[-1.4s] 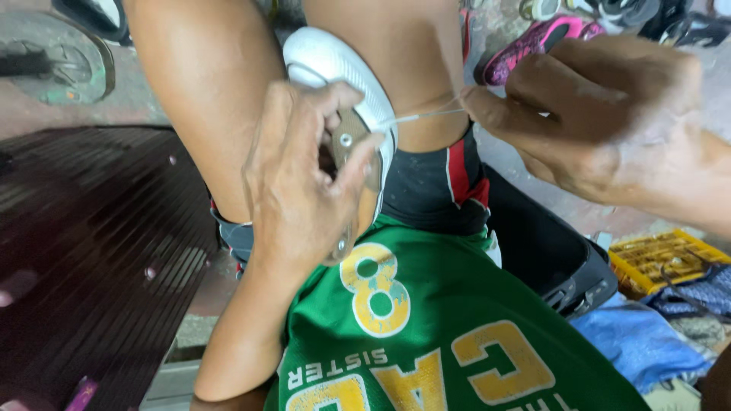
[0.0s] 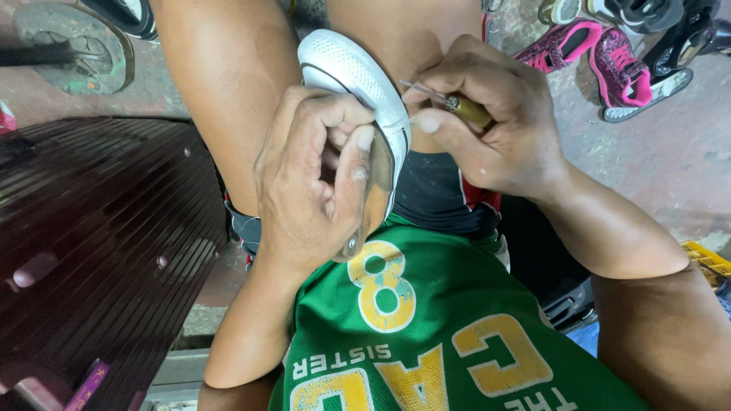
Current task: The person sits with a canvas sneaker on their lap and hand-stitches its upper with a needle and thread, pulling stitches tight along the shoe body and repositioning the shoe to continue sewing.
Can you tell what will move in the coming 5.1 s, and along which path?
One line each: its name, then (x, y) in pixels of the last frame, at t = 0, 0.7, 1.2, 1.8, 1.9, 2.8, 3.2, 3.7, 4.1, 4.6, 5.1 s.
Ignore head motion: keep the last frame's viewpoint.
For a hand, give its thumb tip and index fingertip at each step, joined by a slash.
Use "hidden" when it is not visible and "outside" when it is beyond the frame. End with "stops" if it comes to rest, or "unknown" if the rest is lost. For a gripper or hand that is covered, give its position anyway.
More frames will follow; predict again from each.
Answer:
brown canvas sneaker with white toe cap: (371, 143) (371, 148) (371, 149) (369, 153) (369, 153) (365, 138) (371, 144) (343, 153) (345, 149) (342, 147) (342, 153)
wooden-handled stitching awl: (463, 106) (461, 111) (469, 113) (470, 134) (476, 133) hidden hidden hidden (429, 105) (426, 107) (420, 107)
white sewing thread: (404, 121) (415, 122) (412, 135) (399, 134) (404, 136) (392, 83) (402, 164) (275, 212) (280, 219) (285, 233) (263, 268)
left hand: (362, 136)/(357, 123) (391, 141)/(387, 114) (407, 145)/(402, 121) (344, 135)/(341, 69) (345, 141)/(344, 67) (431, 174)/(344, 53) (427, 166)/(361, 62) (306, 237)/(262, 205) (287, 230)/(276, 230) (249, 271)/(246, 309) (325, 245)/(319, 228)
right hand: (412, 117)/(425, 100) (417, 131)/(420, 111) (434, 140)/(451, 140) (431, 144)/(449, 135) (438, 144)/(455, 137) unknown

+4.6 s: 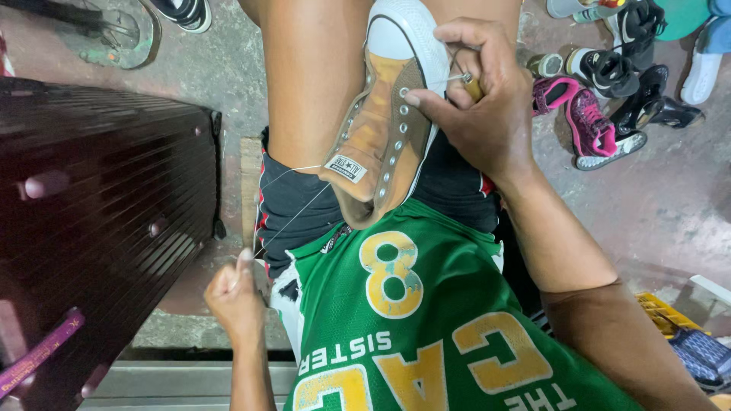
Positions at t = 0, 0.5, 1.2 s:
white sewing thread: (291, 217) (284, 226) (285, 180)
left hand: (248, 250)/(238, 290) (348, 212)/(346, 193) (355, 181)/(344, 196)
right hand: (413, 96)/(449, 43) (410, 95)/(444, 43) (431, 137)/(470, 19)

